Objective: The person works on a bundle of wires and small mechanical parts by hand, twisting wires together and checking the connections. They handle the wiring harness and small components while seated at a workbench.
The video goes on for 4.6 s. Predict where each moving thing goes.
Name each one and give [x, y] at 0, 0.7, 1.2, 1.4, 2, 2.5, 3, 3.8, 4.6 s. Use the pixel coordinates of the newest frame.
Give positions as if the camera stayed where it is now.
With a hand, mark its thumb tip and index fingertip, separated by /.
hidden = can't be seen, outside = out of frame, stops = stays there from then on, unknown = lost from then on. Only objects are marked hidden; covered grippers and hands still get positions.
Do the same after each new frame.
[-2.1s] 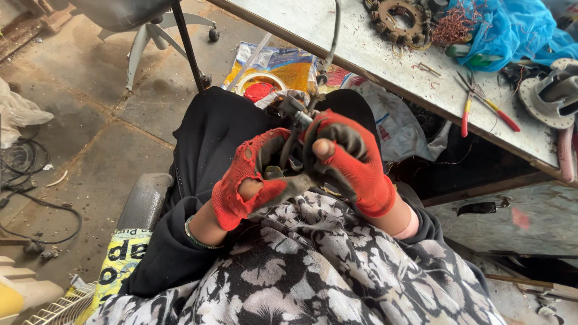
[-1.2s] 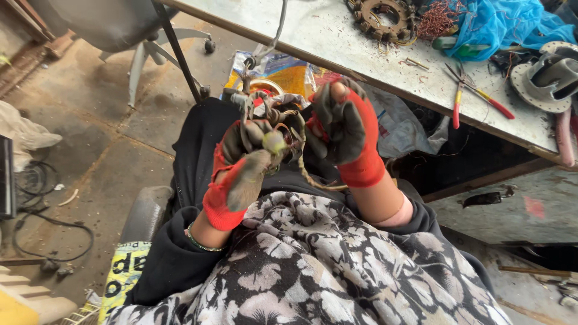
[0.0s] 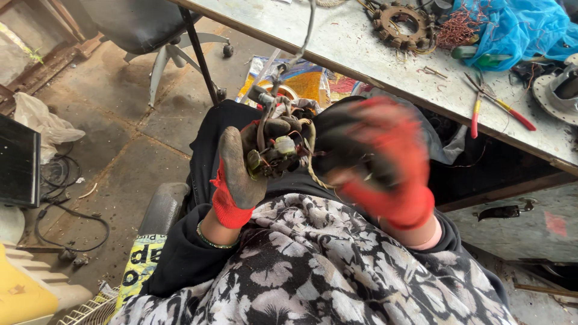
small stator with wiring harness: [282, 143] [277, 136] [288, 151] [278, 133] [287, 139] [287, 127] [315, 133] [326, 135] [327, 132]
thin copper wire strand: [318, 162] [311, 163] [330, 122] [350, 123] [341, 187] [376, 111] [355, 150] [403, 113] [372, 138]
left hand: [234, 129]/[281, 128] [287, 158]/[281, 116] [299, 178]/[301, 129] [289, 157]/[290, 119] [299, 161]/[297, 119] [289, 141]/[295, 107] [305, 122]/[325, 102] [317, 145]/[321, 118] [319, 151]/[333, 116]
right hand: [326, 171]/[331, 142] [330, 175]/[323, 153] [339, 88]/[341, 73] [379, 89]/[398, 56] [306, 156]/[307, 130] [321, 182]/[335, 171] [364, 159]/[365, 145] [349, 165]/[354, 147] [386, 139]/[392, 129]

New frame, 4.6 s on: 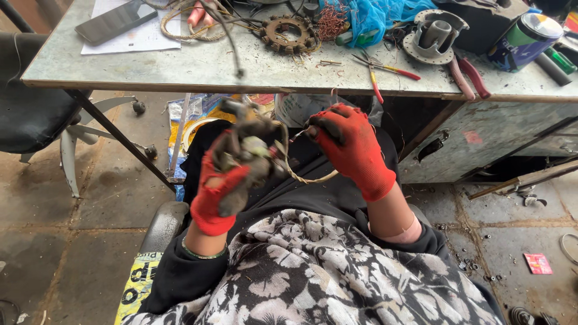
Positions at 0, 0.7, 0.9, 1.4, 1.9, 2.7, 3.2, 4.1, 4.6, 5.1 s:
small stator with wiring harness: [256, 147] [271, 154] [270, 151] [249, 149] [233, 147] [201, 163] [181, 185] [178, 171] [215, 174] [214, 138]
thin copper wire strand: [298, 135] [334, 135] [348, 109] [365, 137] [274, 156] [247, 176] [244, 188] [205, 168] [271, 169] [262, 139]
left hand: [255, 167]/[255, 131] [278, 177]/[276, 137] [272, 173]/[274, 135] [243, 155]/[248, 131] [226, 155]/[227, 126] [207, 186]/[190, 161] [195, 204]/[185, 179] [170, 176]/[163, 154] [224, 191]/[224, 150] [187, 131]/[192, 108]
right hand: [310, 132]/[311, 122] [363, 124]/[364, 113] [353, 110]/[368, 87] [293, 151]/[284, 128] [294, 162]/[284, 162] [265, 171]/[263, 186] [236, 141]/[208, 122] [243, 189]/[227, 168] [281, 125]/[274, 118] [302, 166]/[291, 149]

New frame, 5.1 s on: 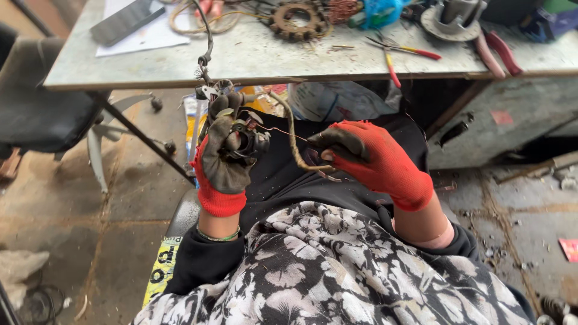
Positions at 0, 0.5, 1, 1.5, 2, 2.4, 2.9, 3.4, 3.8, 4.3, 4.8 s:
small stator with wiring harness: [242, 135] [316, 152] [280, 129] [253, 134] [176, 141] [226, 113] [233, 132] [250, 125] [314, 129] [338, 140] [378, 149]
thin copper wire strand: [289, 135] [384, 129] [362, 117] [348, 127] [346, 148] [355, 135] [272, 156] [296, 141] [357, 146] [381, 160] [395, 175]
left hand: [217, 130]/[221, 108] [308, 164]/[322, 134] [266, 125]/[276, 111] [238, 130]/[244, 105] [142, 162]/[154, 137] [220, 118]/[231, 90] [222, 167]/[232, 139] [251, 144]/[252, 125] [310, 140]/[316, 126] [341, 152]/[346, 138] [383, 157]/[387, 139]
right hand: [329, 159]/[318, 143] [435, 97]/[426, 89] [429, 101]/[402, 101] [445, 120]/[413, 121] [438, 67]/[421, 56] [272, 142]/[263, 112] [302, 177]/[286, 158] [318, 156]/[310, 143] [368, 121]/[362, 131] [389, 169]/[380, 166] [396, 186]/[386, 195]

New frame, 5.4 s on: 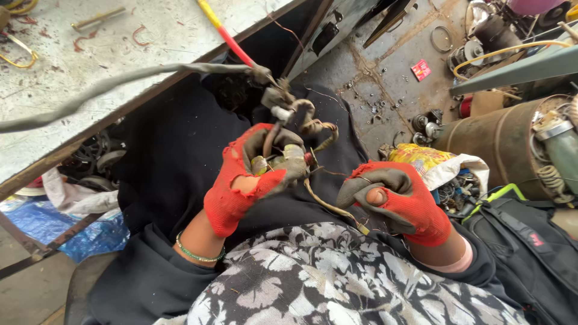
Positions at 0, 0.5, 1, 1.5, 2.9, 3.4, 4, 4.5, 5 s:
small stator with wiring harness: [287, 153] [302, 158] [243, 161] [323, 155] [367, 145] [279, 123] [212, 116] [205, 126] [184, 107]
thin copper wire strand: [334, 173] [347, 199] [326, 219] [378, 249] [376, 261] [329, 243] [289, 148] [258, 132] [231, 151]
left hand: [293, 169]/[294, 145] [306, 180]/[299, 138] [264, 180]/[246, 142] [333, 228]/[313, 171] [310, 222]/[304, 181] [295, 178]/[272, 108] [225, 148]/[207, 98] [220, 155]/[203, 103] [187, 122]/[190, 88]
right hand: [369, 194]/[349, 201] [388, 134]/[372, 154] [316, 202]/[323, 145] [308, 197]/[316, 117] [363, 181]/[354, 107] [300, 184]/[314, 100] [375, 138]/[366, 81] [276, 164]/[276, 111] [257, 178]/[239, 137]

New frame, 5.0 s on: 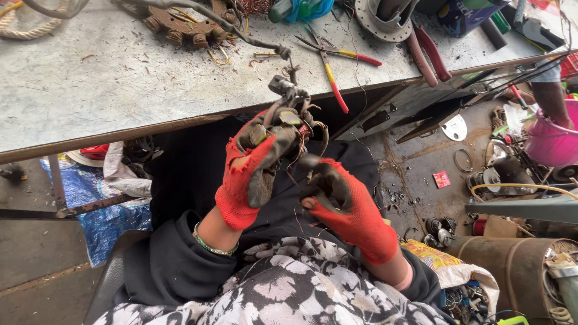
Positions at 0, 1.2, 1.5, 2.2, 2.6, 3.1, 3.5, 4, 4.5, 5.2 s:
small stator with wiring harness: [282, 126] [314, 157] [315, 160] [298, 154] [311, 164] [220, 161] [182, 171] [136, 184] [254, 145] [242, 159]
thin copper wire strand: [293, 172] [347, 199] [340, 191] [307, 193] [323, 212] [210, 199] [136, 190] [302, 157] [355, 192] [362, 200]
left hand: [281, 137]/[290, 114] [322, 183]/[329, 156] [323, 183]/[322, 150] [302, 157]/[303, 140] [314, 186]/[317, 159] [218, 185]/[211, 160] unknown
right hand: [305, 201]/[303, 163] [359, 159]/[367, 148] [348, 173]/[352, 162] [329, 195]/[332, 190] [362, 170]/[352, 185] [264, 212]/[255, 190] outside [166, 253]/[153, 219] [238, 215]/[243, 187] [264, 191]/[266, 195]

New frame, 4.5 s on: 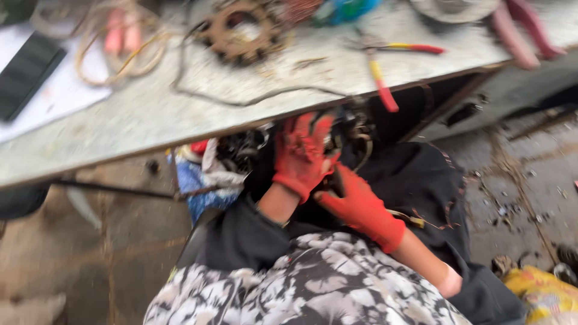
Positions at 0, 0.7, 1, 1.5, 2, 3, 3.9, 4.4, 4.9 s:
small stator with wiring harness: [336, 131] [324, 143] [329, 146] [333, 130] [336, 128] [373, 132] hidden hidden hidden
thin copper wire strand: [447, 185] [454, 194] [463, 199] [470, 200] [466, 204] hidden hidden hidden [445, 135]
left hand: [337, 154]/[329, 115] [336, 154]/[323, 123] [339, 154]/[327, 130] [344, 134]/[322, 104] [344, 142]/[321, 106] [367, 145]/[356, 108] [458, 290]/[460, 268] [451, 306]/[453, 287] [416, 218]/[420, 197]
right hand: [317, 196]/[324, 171] [343, 175]/[345, 179] [353, 174]/[353, 184] [338, 184]/[349, 167] [340, 185]/[351, 174] [389, 173]/[384, 154] unknown

